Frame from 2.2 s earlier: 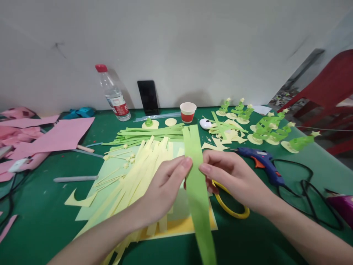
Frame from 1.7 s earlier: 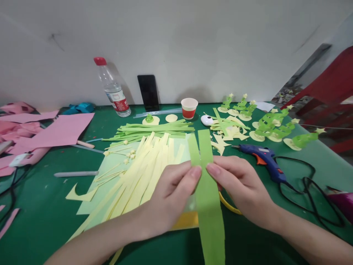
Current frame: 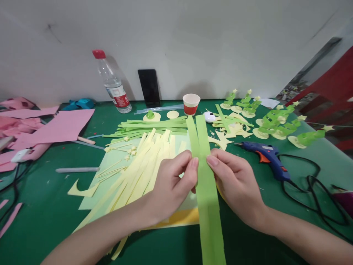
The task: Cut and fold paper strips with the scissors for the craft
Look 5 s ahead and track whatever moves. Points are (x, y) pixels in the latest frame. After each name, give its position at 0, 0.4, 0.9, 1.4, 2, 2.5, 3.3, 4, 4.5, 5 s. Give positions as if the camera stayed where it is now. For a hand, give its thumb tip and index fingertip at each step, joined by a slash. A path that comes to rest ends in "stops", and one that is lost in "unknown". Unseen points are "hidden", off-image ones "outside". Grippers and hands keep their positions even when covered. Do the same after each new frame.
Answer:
green paper strip: (207, 190) (208, 189) (207, 189) (208, 188) (206, 189) (210, 185) (204, 179) (202, 173) (199, 177) (201, 178)
left hand: (198, 159)/(191, 181) (198, 158)/(189, 179) (198, 157)/(195, 177) (200, 160)/(188, 180) (199, 160)/(194, 182) (199, 160)/(195, 184) (197, 157)/(191, 178) (195, 155)/(189, 175) (195, 154)/(185, 174) (195, 156)/(188, 176)
right hand: (204, 156)/(217, 179) (205, 155)/(216, 178) (207, 154)/(218, 176) (204, 155)/(221, 176) (207, 156)/(222, 178) (205, 155)/(216, 177) (205, 153)/(214, 173) (203, 154)/(211, 173) (199, 155)/(214, 173) (202, 157)/(214, 177)

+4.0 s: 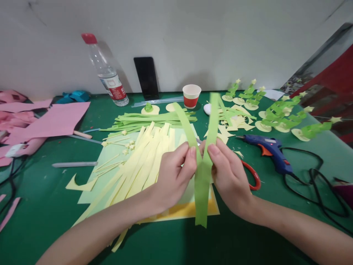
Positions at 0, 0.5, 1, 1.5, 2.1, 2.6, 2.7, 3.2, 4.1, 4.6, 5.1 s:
green paper strip: (204, 168) (200, 172) (202, 173) (202, 168) (201, 162) (204, 160) (203, 160) (204, 160) (202, 154) (203, 146) (197, 142)
left hand: (196, 148)/(189, 170) (196, 148)/(185, 168) (196, 149)/(188, 171) (195, 147)/(185, 168) (192, 145)/(191, 172) (197, 151)/(188, 174) (195, 149)/(190, 174) (197, 149)/(185, 172) (195, 148)/(186, 170) (196, 144)/(187, 167) (191, 141)/(184, 163)
right hand: (205, 148)/(213, 167) (200, 149)/(217, 168) (204, 151)/(216, 172) (203, 148)/(213, 165) (206, 144)/(213, 165) (205, 149)/(219, 169) (207, 148)/(221, 167) (202, 147)/(212, 165) (202, 148)/(213, 165) (201, 149)/(216, 165) (201, 151)/(210, 166)

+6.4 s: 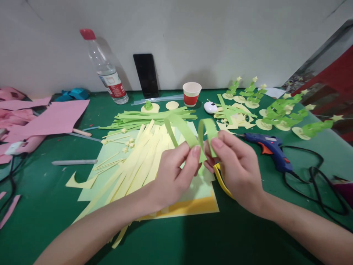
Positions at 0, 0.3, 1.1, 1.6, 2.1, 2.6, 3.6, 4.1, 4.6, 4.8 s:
green paper strip: (199, 138) (197, 132) (214, 128) (188, 133) (159, 135) (153, 117) hidden hidden hidden hidden
pale yellow paper strip: hidden hidden (171, 167) (171, 167) (171, 167) (171, 167) (173, 161) (194, 140) (187, 153) (187, 160)
left hand: (199, 148)/(191, 172) (200, 147)/(199, 166) (201, 150)/(204, 164) (150, 146)/(144, 156) (144, 140)/(145, 141) (118, 115)/(120, 119) unknown
right hand: (210, 140)/(223, 161) (197, 147)/(200, 162) (225, 111)/(226, 111) (228, 100)/(224, 101) (169, 144)/(169, 137) (187, 122)/(194, 130) (179, 140)/(181, 135) (190, 138)/(186, 127) (203, 148)/(195, 143) (196, 155)/(188, 154)

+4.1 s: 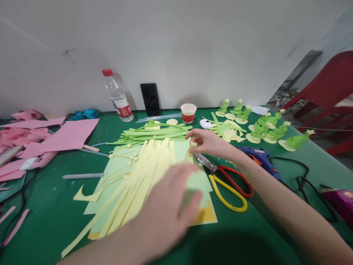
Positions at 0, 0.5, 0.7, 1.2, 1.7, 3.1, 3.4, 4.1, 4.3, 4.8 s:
pale yellow paper strip: (191, 153) (184, 163) (183, 168) (187, 182) (193, 152) (196, 156) (195, 156) (193, 180) (191, 182) (185, 190)
left hand: (189, 180)/(188, 163) (187, 153)/(188, 165) (179, 148)/(187, 157) (199, 168)/(203, 159) (188, 161)/(187, 162) (183, 163)/(188, 162) (184, 161)/(189, 162) (190, 169)/(191, 176) (189, 164)/(190, 170) (195, 176)/(192, 186)
right hand: (188, 152)/(185, 142) (197, 159)/(190, 156) (192, 166)/(185, 165) (193, 166)/(194, 166) (202, 161)/(196, 143) (208, 157)/(212, 157) (206, 156)/(210, 156) (189, 177)/(194, 182) (188, 174)/(191, 176) (197, 173)/(199, 178)

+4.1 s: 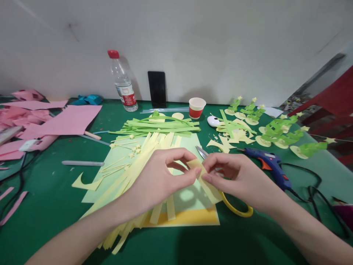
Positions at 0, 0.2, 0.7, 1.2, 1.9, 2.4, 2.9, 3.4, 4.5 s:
pale yellow paper strip: (205, 181) (204, 185) (195, 192) (188, 208) (224, 155) (229, 149) (214, 142) (228, 195) (209, 177)
left hand: (201, 168)/(202, 176) (201, 162)/(202, 170) (205, 177)/(202, 187) (214, 192)/(211, 197) (202, 167)/(196, 177) (194, 154)/(197, 161) (180, 140)/(187, 144) (199, 173)/(207, 185) (196, 165)/(202, 172)
right hand: (199, 177)/(203, 182) (199, 174)/(202, 177) (209, 173)/(211, 180) (206, 179)/(210, 198) (251, 142)/(251, 155) (259, 141)/(261, 157) (243, 140)/(247, 156) (201, 184)/(206, 205) (212, 166)/(207, 161)

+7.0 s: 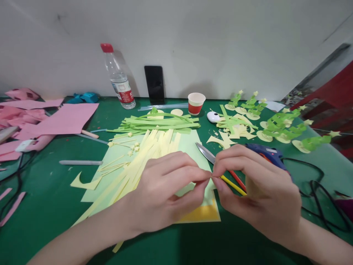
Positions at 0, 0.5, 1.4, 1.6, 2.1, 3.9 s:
pale yellow paper strip: (211, 180) (214, 173) (216, 170) (213, 174) (207, 178) (204, 134)
left hand: (204, 179)/(213, 185) (200, 173)/(210, 185) (199, 174)/(210, 185) (201, 174)/(212, 185) (203, 168)/(209, 179) (183, 141)/(180, 161)
right hand: (216, 171)/(215, 181) (224, 167)/(223, 174) (233, 160)/(231, 170) (221, 170)/(219, 179) (218, 169)/(216, 183) unknown

